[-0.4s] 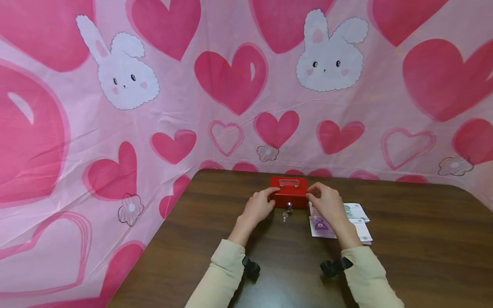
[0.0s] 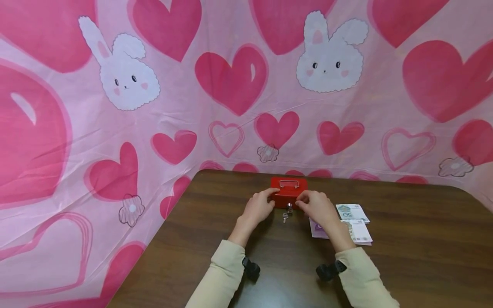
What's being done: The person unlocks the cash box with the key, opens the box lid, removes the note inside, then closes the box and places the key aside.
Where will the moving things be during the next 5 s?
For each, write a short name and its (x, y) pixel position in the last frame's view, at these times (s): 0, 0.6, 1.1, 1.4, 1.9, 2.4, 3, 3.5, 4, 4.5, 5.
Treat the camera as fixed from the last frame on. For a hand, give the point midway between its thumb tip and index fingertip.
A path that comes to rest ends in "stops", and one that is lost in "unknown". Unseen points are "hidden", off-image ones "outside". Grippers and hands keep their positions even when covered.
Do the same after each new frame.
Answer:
small silver keys on a ring: (287, 213) (287, 213) (287, 214) (287, 214) (287, 214) (286, 214) (286, 215) (286, 215) (287, 217) (284, 224) (280, 233)
right hand: (298, 203) (293, 212) (291, 211) (291, 211) (291, 211) (290, 210) (290, 211) (289, 213) (290, 214) (287, 221) (285, 235)

